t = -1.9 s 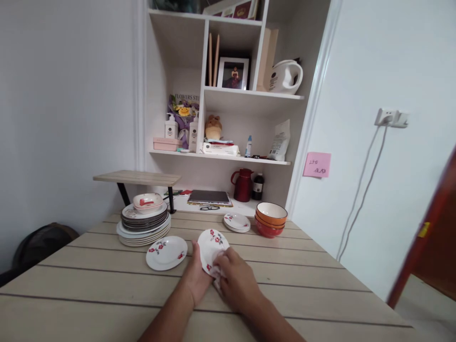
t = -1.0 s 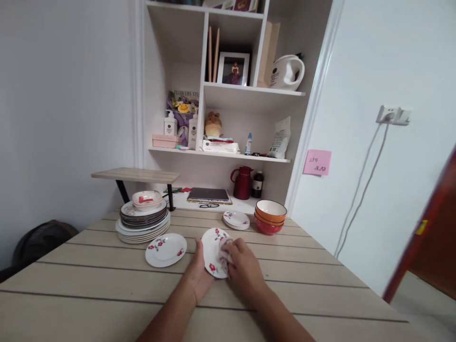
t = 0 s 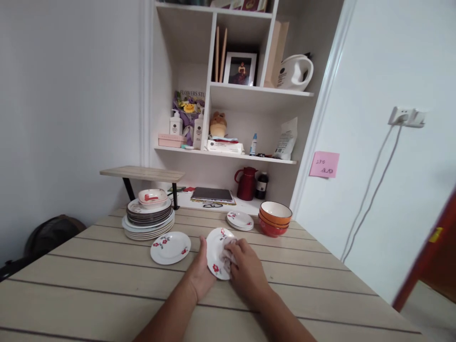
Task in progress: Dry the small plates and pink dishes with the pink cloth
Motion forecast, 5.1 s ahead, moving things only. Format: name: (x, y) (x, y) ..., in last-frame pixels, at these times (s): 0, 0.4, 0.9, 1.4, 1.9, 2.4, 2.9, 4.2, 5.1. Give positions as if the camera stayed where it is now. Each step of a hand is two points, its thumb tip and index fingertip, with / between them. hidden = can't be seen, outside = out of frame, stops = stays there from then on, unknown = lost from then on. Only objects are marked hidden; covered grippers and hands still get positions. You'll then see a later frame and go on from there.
small white plate with red flowers: (222, 254) (227, 259) (227, 257) (227, 259) (228, 260) (229, 260) (230, 261) (221, 251) (222, 250)
pink cloth: (230, 256) (231, 242) (232, 243) (232, 242) (232, 246) (233, 241) (234, 242) (217, 269) (221, 263)
right hand: (235, 265)/(224, 250) (236, 255)/(226, 241) (238, 256)/(228, 242) (237, 255)/(227, 240) (238, 257)/(228, 241) (238, 257)/(227, 241) (238, 256)/(228, 241) (226, 272)/(213, 258) (229, 268)/(221, 255)

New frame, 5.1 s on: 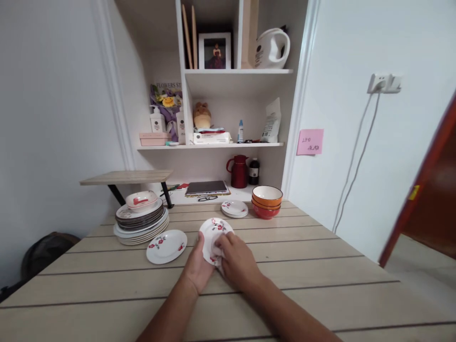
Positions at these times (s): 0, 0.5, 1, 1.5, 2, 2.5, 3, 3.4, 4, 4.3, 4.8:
small white plate with red flowers: (217, 241) (214, 241) (215, 241) (229, 250) (222, 245) (216, 240) (222, 243) (222, 240) (228, 240) (225, 241) (219, 250)
pink cloth: (217, 254) (214, 257) (214, 260) (214, 234) (219, 238) (212, 245) (223, 247) (224, 246) (227, 242) (227, 241) (226, 237)
left hand: (206, 232)/(221, 230) (205, 232)/(218, 229) (205, 232)/(218, 230) (208, 233)/(226, 232) (215, 234)/(224, 232) (210, 231)/(215, 230) (215, 234)/(208, 226) (215, 235)/(207, 226) (225, 244)/(221, 225) (232, 253)/(227, 229) (224, 252)/(233, 229)
right hand: (226, 256)/(217, 246) (218, 255)/(215, 248) (219, 259)/(211, 244) (218, 247)/(208, 230) (225, 248)/(214, 232) (238, 223)/(236, 219) (229, 230)/(216, 232) (231, 229)/(217, 230) (237, 227)/(224, 228) (237, 224)/(222, 227) (235, 225)/(216, 232)

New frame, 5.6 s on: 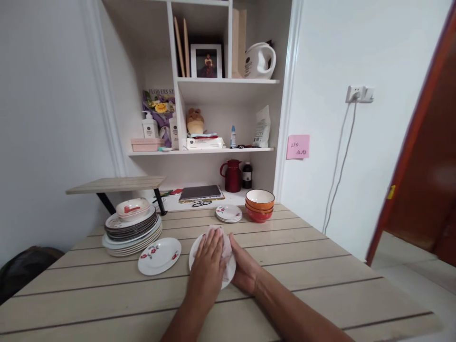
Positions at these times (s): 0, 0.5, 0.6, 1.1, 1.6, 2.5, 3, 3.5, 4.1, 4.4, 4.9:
small white plate with red flowers: (212, 261) (213, 263) (211, 264) (218, 257) (225, 245) (213, 257) (214, 256) (215, 255) (213, 259) (219, 253) (221, 251)
pink cloth: (219, 246) (211, 246) (215, 247) (221, 255) (222, 258) (219, 255) (223, 262) (230, 268) (219, 261) (214, 257) (217, 260)
left hand: (222, 256)/(225, 237) (213, 250)/(214, 234) (219, 254)/(219, 235) (222, 256)/(224, 238) (223, 256)/(222, 241) (213, 252)/(217, 233) (218, 256)/(225, 237) (222, 261)/(234, 245) (215, 255)/(224, 242) (207, 253)/(211, 235) (212, 254)/(214, 235)
right hand: (228, 233)/(207, 242) (229, 234)/(211, 242) (227, 235)/(208, 244) (232, 232)/(213, 237) (237, 228)/(221, 233) (227, 234)/(212, 240) (228, 235)/(213, 240) (231, 233)/(215, 240) (226, 234)/(211, 242) (228, 235)/(216, 238) (229, 235)/(217, 238)

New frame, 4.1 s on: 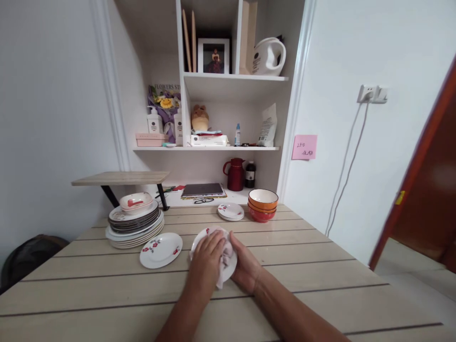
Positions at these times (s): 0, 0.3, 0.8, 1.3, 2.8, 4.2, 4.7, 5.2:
small white plate with red flowers: (214, 256) (220, 250) (222, 247) (217, 250) (219, 259) (217, 250) (216, 247) (217, 247)
pink cloth: (220, 257) (215, 254) (218, 256) (221, 252) (214, 245) (227, 259) (227, 262) (230, 263)
left hand: (216, 251)/(226, 239) (208, 249)/(212, 231) (213, 251)/(215, 231) (215, 251)/(220, 230) (210, 247)/(217, 238) (228, 256)/(235, 248) (226, 257)/(233, 245) (229, 259)/(237, 247)
right hand: (228, 231)/(213, 238) (229, 232)/(217, 235) (230, 232)/(219, 234) (227, 233)/(215, 235) (224, 239)/(222, 237) stops

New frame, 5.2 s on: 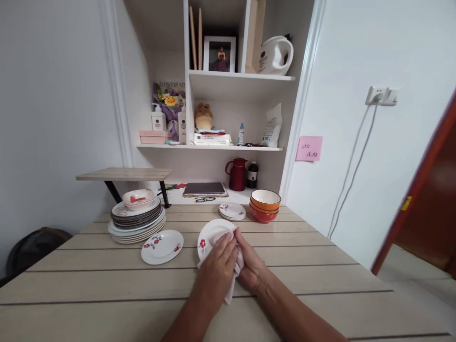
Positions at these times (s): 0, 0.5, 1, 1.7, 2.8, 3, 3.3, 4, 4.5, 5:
small white plate with red flowers: (218, 245) (221, 243) (222, 244) (216, 249) (209, 241) (202, 241) (207, 243) (224, 255) (221, 251) (218, 251)
pink cloth: (231, 262) (233, 261) (234, 261) (228, 264) (218, 254) (211, 252) (207, 247) (217, 232) (214, 235) (211, 239)
left hand: (230, 258)/(238, 247) (226, 258)/(236, 246) (224, 257)/(233, 243) (224, 254)/(232, 238) (210, 235)/(223, 231) (204, 236)/(214, 230) (200, 233)/(214, 228) (209, 235)/(228, 233) (206, 234)/(221, 229) (205, 233)/(222, 230)
right hand: (234, 229)/(221, 234) (236, 229)/(220, 233) (234, 229)/(220, 234) (231, 232)/(220, 234) (223, 221)/(227, 214) (219, 228)/(221, 213) (207, 247)/(203, 235) (222, 239)/(213, 231) (218, 241)/(212, 233) (215, 245)/(209, 235)

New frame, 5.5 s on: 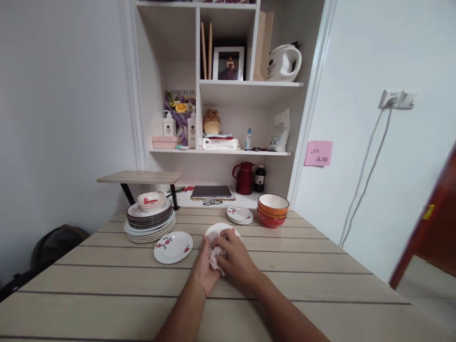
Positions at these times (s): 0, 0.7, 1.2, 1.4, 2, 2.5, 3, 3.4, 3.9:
small white plate with red flowers: (222, 246) (230, 252) (234, 257) (213, 244) (213, 243) (213, 243) (226, 251) (231, 258) (233, 257)
pink cloth: (216, 256) (233, 233) (228, 233) (223, 243) (218, 245) (226, 244) (227, 236) (223, 235) (215, 239)
left hand: (210, 234)/(225, 233) (214, 237)/(231, 234) (219, 238)/(236, 237) (204, 235)/(218, 228) (201, 235)/(217, 227) (199, 236)/(213, 227) (210, 236)/(227, 232) (213, 238)/(233, 238) (211, 238)/(233, 236)
right hand: (222, 256)/(213, 246) (239, 243)/(229, 234) (235, 241)/(225, 231) (230, 252)/(219, 245) (225, 251)/(219, 253) (235, 250)/(226, 242) (233, 243)/(224, 232) (227, 244)/(217, 232) (223, 250)/(214, 241)

